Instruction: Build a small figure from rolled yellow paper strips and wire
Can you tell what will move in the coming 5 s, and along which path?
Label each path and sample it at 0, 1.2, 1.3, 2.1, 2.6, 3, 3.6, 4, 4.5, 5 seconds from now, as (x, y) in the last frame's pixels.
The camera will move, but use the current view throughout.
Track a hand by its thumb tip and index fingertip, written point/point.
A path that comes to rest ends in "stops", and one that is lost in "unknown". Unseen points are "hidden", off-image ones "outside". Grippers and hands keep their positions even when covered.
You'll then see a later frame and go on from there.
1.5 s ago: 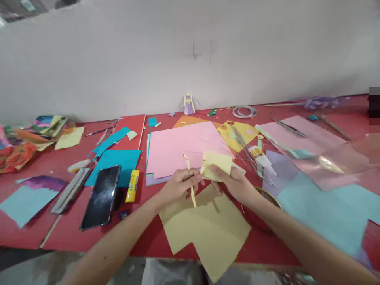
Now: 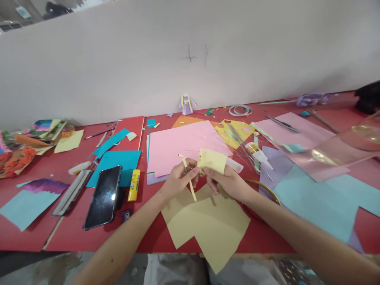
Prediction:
small yellow paper square: (213, 162) (210, 162) (209, 162) (206, 164) (204, 162) (205, 162) (206, 162) (206, 161) (206, 161) (210, 165)
left hand: (201, 169)/(200, 170) (203, 174)/(197, 173) (203, 176)/(198, 174) (201, 177)/(196, 186) (197, 170)/(190, 181) (197, 171)/(190, 181) (199, 170)/(190, 180) (200, 170)/(190, 180) (200, 171)/(192, 181) (200, 172)/(193, 182)
right hand: (204, 168)/(214, 188) (204, 171)/(214, 187) (204, 171)/(209, 183) (202, 170)/(214, 183) (199, 178)/(214, 185) (203, 173)/(216, 185) (203, 172)/(218, 184) (202, 172)/(216, 183) (202, 172)/(212, 183) (201, 174)/(208, 183)

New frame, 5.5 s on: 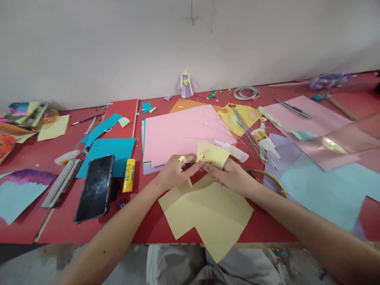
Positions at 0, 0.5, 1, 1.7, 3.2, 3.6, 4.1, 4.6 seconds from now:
small yellow paper square: (213, 154) (214, 156) (215, 161) (215, 161) (214, 163) stops
wire figure with rolled yellow paper limbs: (186, 165) (187, 166) (189, 168) (189, 168) (192, 171) (193, 173) stops
left hand: (201, 163)/(190, 171) (202, 164)/(194, 174) (205, 166)/(197, 175) (205, 167)/(200, 174) (205, 170)/(200, 175) (206, 170)/(197, 178) (205, 170)/(196, 178) (205, 170)/(200, 177)
right hand: (202, 164)/(208, 173) (201, 165)/(208, 172) (201, 168)/(208, 174) (201, 168)/(210, 176) (203, 172)/(211, 176) stops

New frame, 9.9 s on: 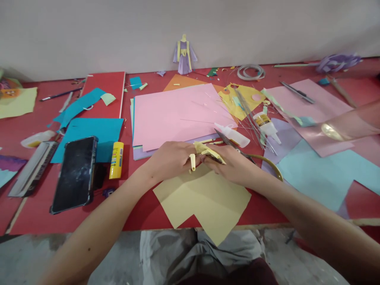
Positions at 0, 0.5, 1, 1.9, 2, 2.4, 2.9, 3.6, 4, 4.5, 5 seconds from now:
small yellow paper square: (209, 152) (208, 152) (208, 151) (216, 134) (216, 134) (215, 128) (212, 129) (214, 129) (216, 129) (216, 129) (221, 130)
wire figure with rolled yellow paper limbs: (194, 162) (193, 162) (190, 161) (185, 146) (184, 145) (186, 145) (183, 146) (182, 148) (181, 147) (179, 143) (179, 140)
left hand: (202, 157)/(193, 164) (202, 156)/(193, 162) (201, 156)/(198, 160) (203, 138)/(199, 160) (201, 136)/(200, 158) (203, 139)/(195, 154) (203, 150)/(199, 147) (201, 148)/(198, 150) (202, 147)/(197, 152) (195, 136)/(195, 148) (196, 137)/(198, 151)
right hand: (207, 161)/(205, 164) (206, 161)/(204, 163) (205, 159)/(204, 163) (209, 142)/(219, 159) (209, 143)/(219, 160) (210, 138)/(206, 154) (208, 140)/(210, 157) (210, 137)/(206, 157) (214, 135)/(208, 156) (212, 136)/(205, 155) (220, 134)/(208, 156)

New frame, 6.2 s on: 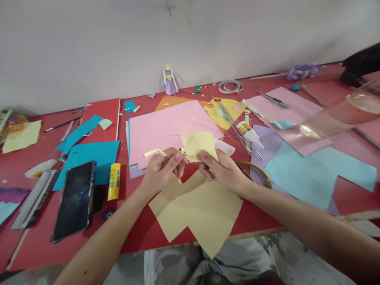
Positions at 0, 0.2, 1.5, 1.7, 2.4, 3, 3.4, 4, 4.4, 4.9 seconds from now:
small yellow paper square: (199, 146) (200, 143) (203, 151) (201, 148) (205, 146) (195, 153) (194, 156) (198, 162) (197, 165) (199, 166)
wire figure with rolled yellow paper limbs: (168, 158) (170, 158) (171, 159) (173, 159) (172, 160) (168, 153) (171, 154) (175, 157) stops
left hand: (180, 153)/(187, 166) (185, 154)/(188, 167) (190, 160)/(183, 166) (192, 159)/(186, 166) (191, 156)/(186, 163) (174, 142)/(180, 143) (178, 144)/(184, 153) (183, 147)/(184, 158) (182, 147)/(184, 156) (183, 148)/(186, 155)
right hand: (198, 152)/(202, 166) (201, 149)/(200, 166) (199, 152)/(197, 168) (198, 149)/(200, 164) (202, 147)/(202, 152) (196, 155)/(194, 158) (193, 160)/(189, 156) (194, 152)/(195, 157) (194, 155)/(192, 156) (195, 154)/(192, 152)

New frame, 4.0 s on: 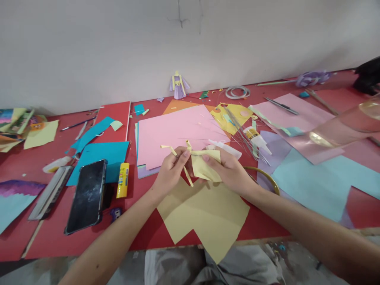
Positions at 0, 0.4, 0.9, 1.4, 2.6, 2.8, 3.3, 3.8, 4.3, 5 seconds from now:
left hand: (191, 150)/(192, 161) (190, 150)/(191, 159) (191, 151)/(193, 158) (193, 153)/(193, 161) (197, 159)/(195, 160) (197, 158)/(195, 159) (197, 157)/(195, 158) (197, 156)/(194, 160) (195, 155)/(191, 158) (192, 152)/(191, 151)

